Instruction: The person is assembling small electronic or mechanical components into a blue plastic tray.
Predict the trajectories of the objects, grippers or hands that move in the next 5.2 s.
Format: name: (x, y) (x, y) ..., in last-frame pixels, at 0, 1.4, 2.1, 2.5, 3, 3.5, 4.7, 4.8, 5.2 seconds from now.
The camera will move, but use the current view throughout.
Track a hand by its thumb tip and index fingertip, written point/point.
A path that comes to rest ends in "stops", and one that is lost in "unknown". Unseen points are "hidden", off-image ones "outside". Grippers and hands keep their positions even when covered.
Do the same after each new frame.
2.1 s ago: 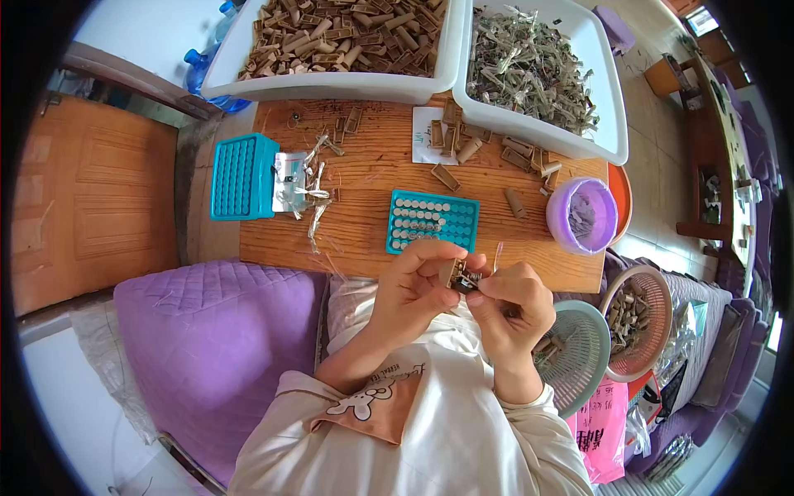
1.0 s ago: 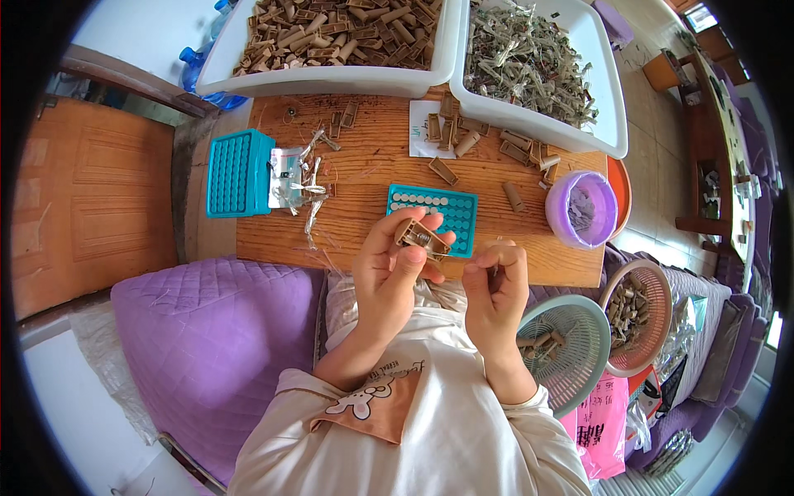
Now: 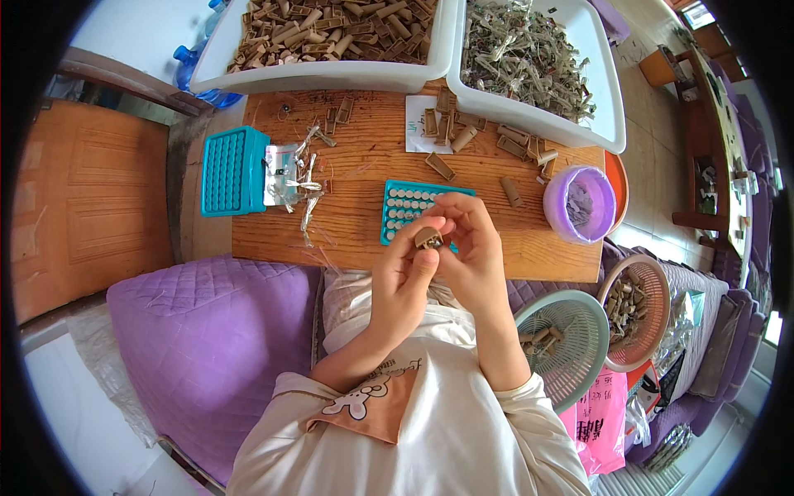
brown plastic half shell: (428, 239) (407, 250) (416, 248) (429, 252) (378, 247) (411, 258) (413, 263) (406, 254) (401, 234)
left hand: (433, 249)/(437, 219) (407, 239)/(417, 229) (416, 249)/(425, 234) (433, 261)/(437, 239) (378, 237)/(389, 228) (412, 260)/(422, 244) (414, 262)/(429, 255) (406, 249)/(420, 242) (402, 226)/(405, 203)
right hand: (431, 247)/(436, 203) (447, 219)/(448, 203) (438, 247)/(439, 241) (444, 257)/(444, 250) (438, 242)/(444, 233) (425, 259)/(427, 250) (424, 209)/(432, 180) (435, 180)/(444, 163) (451, 164)/(450, 153)

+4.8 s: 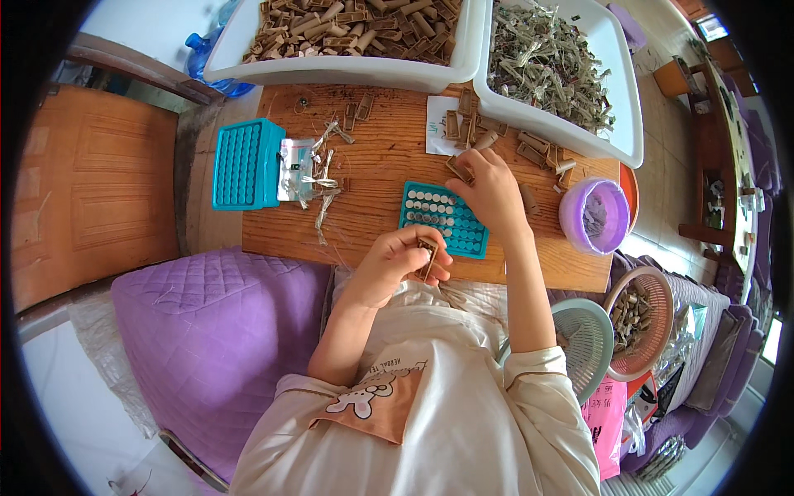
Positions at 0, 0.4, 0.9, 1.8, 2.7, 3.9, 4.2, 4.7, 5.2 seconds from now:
brown plastic half shell: (426, 258) (422, 237) (426, 230) (447, 237) (416, 236) (447, 253) (445, 266) (458, 275) (459, 275)
brown plastic half shell: (459, 169) (463, 155) (486, 188) (464, 238) (435, 237) (457, 257) (454, 271) (466, 281) (466, 280)
left hand: (426, 253)/(439, 245) (424, 230)/(427, 206) (418, 225)/(427, 200) (457, 258)/(453, 215) (389, 225)/(427, 215) (434, 236)/(456, 226) (435, 245)/(456, 236) (453, 255)/(470, 252) (459, 256)/(473, 256)
right hand: (456, 183)/(465, 166) (471, 167)/(471, 156) (484, 202)/(487, 179) (457, 256)/(469, 235) (589, 225)/(591, 217) (479, 249)/(480, 217) (477, 261)/(479, 236) (479, 267)/(480, 254) (483, 267)/(486, 260)

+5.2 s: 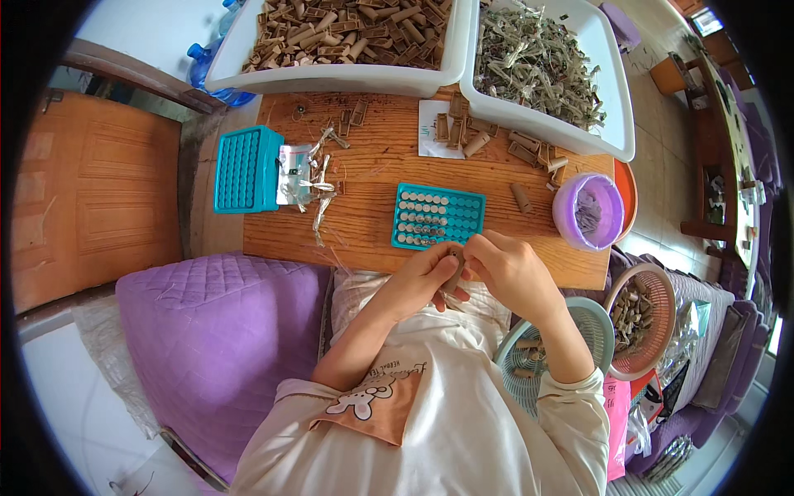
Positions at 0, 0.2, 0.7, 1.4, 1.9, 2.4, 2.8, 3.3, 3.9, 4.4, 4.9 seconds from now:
brown plastic half shell: (452, 273) (464, 289) hidden hidden hidden hidden hidden hidden hidden hidden hidden
brown plastic half shell: (455, 274) (468, 290) hidden hidden hidden hidden hidden hidden hidden hidden hidden
brown plastic half shell: (344, 123) (344, 123) hidden hidden hidden (415, 167) (425, 182) (443, 249) (424, 250) (420, 228) (414, 229)
small LED module with wire: hidden hidden hidden hidden (596, 66) (602, 54) (612, 66) (456, 252) (427, 251) (425, 229) (418, 227)
left hand: (452, 254)/(467, 255) (467, 269)/(480, 273) (385, 126)/(370, 114) (389, 122)/(385, 122) (400, 123)/(393, 112) (412, 160)/(429, 145) (416, 173)/(433, 156) (452, 274)/(452, 213) (428, 273)/(434, 214) (422, 238)/(434, 203) (414, 233)/(415, 199)
right hand: (475, 264)/(477, 256) (486, 282)/(479, 261) (585, 351)/(582, 332) (570, 98)/(577, 97) (615, 56)/(614, 44) (617, 62)/(608, 49) (623, 69)/(612, 54) (465, 260)/(473, 247) (453, 281)/(438, 261) (445, 262)/(435, 235) (447, 244)/(455, 213)

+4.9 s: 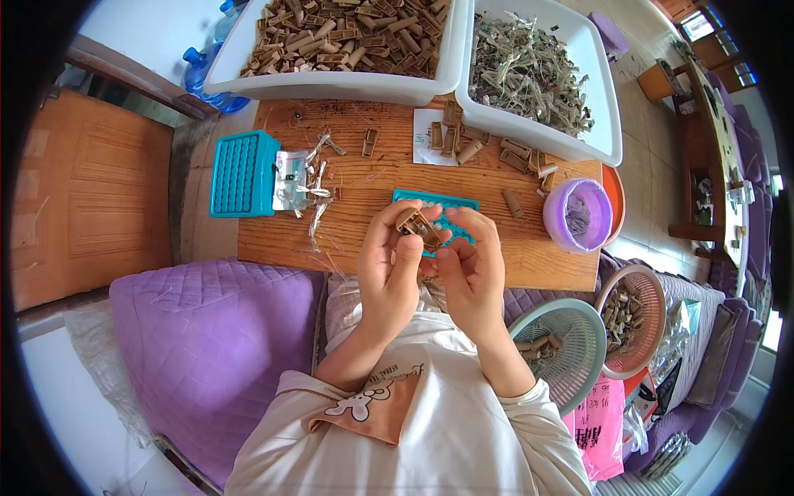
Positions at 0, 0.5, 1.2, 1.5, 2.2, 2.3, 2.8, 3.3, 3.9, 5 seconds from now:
brown plastic half shell: (419, 229) (422, 218) (432, 210) (412, 201) (412, 229) (418, 233) (402, 232) (401, 233) (427, 241) (420, 238)
small LED module with wire: (418, 229) (421, 218) (433, 212) hidden hidden hidden hidden hidden hidden hidden
left hand: (416, 236)/(415, 204) (408, 212)/(413, 186) (436, 220)/(434, 192) (413, 207)/(413, 184) (411, 224)/(413, 202) (417, 230)/(419, 205) (401, 230)/(410, 212) (402, 232)/(411, 213) (428, 246)/(433, 225) (420, 235)/(426, 217)
right hand: (445, 247)/(453, 217) (450, 246)/(444, 203) (440, 227)/(444, 186) (433, 213)/(432, 187) (451, 211)/(452, 205) (438, 223)/(439, 215) (444, 225)/(446, 210) (443, 228)/(447, 223) (438, 244)/(439, 234) (440, 231)/(442, 224)

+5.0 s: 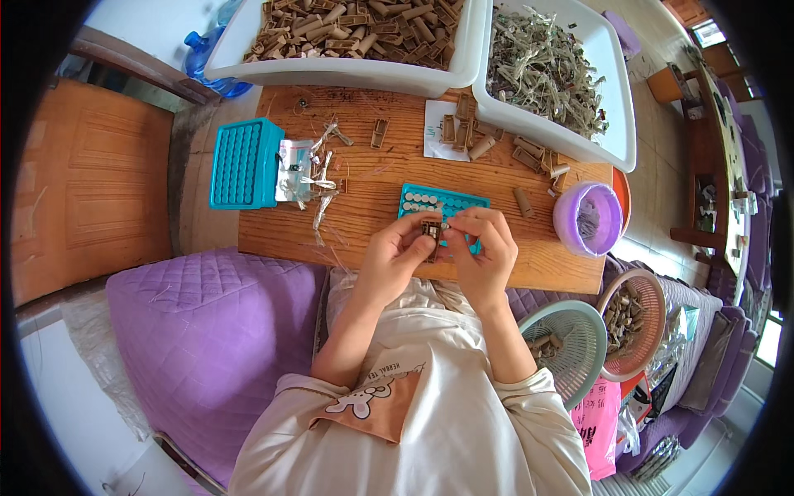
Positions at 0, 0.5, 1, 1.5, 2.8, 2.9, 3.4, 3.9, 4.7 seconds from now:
brown plastic half shell: (431, 237) (464, 266) (440, 255) (431, 242) (444, 287) (439, 296) (399, 250) (411, 244) (420, 247)
brown plastic half shell: (524, 202) (524, 202) (519, 198) (473, 240) (446, 279) (441, 288) (409, 246) (421, 239) (429, 242)
left hand: (431, 234)/(437, 214) (465, 279)/(470, 259) (446, 250)/(453, 237) (415, 239)/(428, 211) (463, 305)/(456, 252) (463, 318)/(456, 269) (393, 267)/(410, 228) (406, 257)/(427, 231) (413, 249)/(439, 238)
right hand: (451, 230)/(455, 223) (472, 269)/(477, 250) (515, 199)/(528, 186) (485, 250)/(496, 226) (440, 286)/(451, 263) (432, 297)/(439, 277) (520, 257)/(522, 247) (577, 211)/(578, 202) (594, 216)/(595, 201)

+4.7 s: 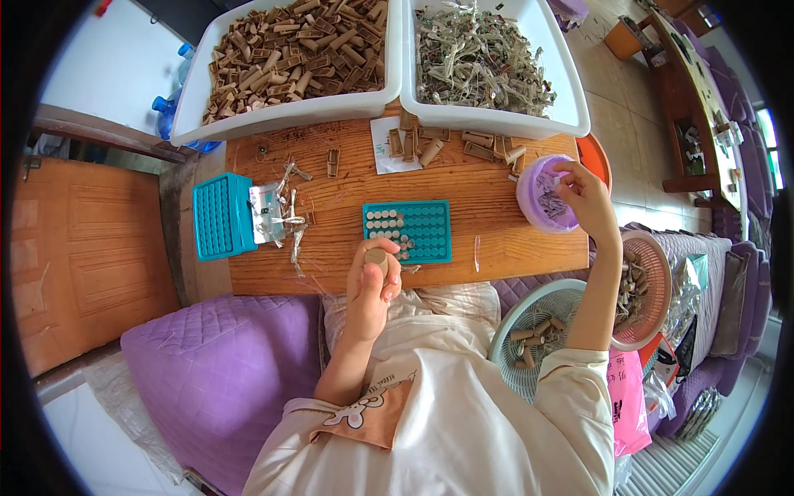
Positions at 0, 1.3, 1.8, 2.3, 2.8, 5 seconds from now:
brown plastic half shell: (375, 262) (410, 272) (419, 274) (419, 262) (424, 282) hidden
brown plastic half shell: (333, 162) (333, 162) (333, 162) (333, 162) (333, 162) (367, 269)
brown plastic half shell: (376, 255) (414, 271) (424, 274) (423, 260) (428, 278) hidden
left hand: (365, 265)/(395, 249) (387, 262)/(421, 252) (413, 261)/(426, 258) (420, 270)/(420, 258) (433, 293)/(413, 272) (410, 263)/(396, 240)
right hand: (560, 190)/(557, 174) (429, 257)/(424, 245) (441, 262)/(440, 256) (439, 268)/(437, 266) (433, 294)/(430, 263) (461, 177)/(463, 179)

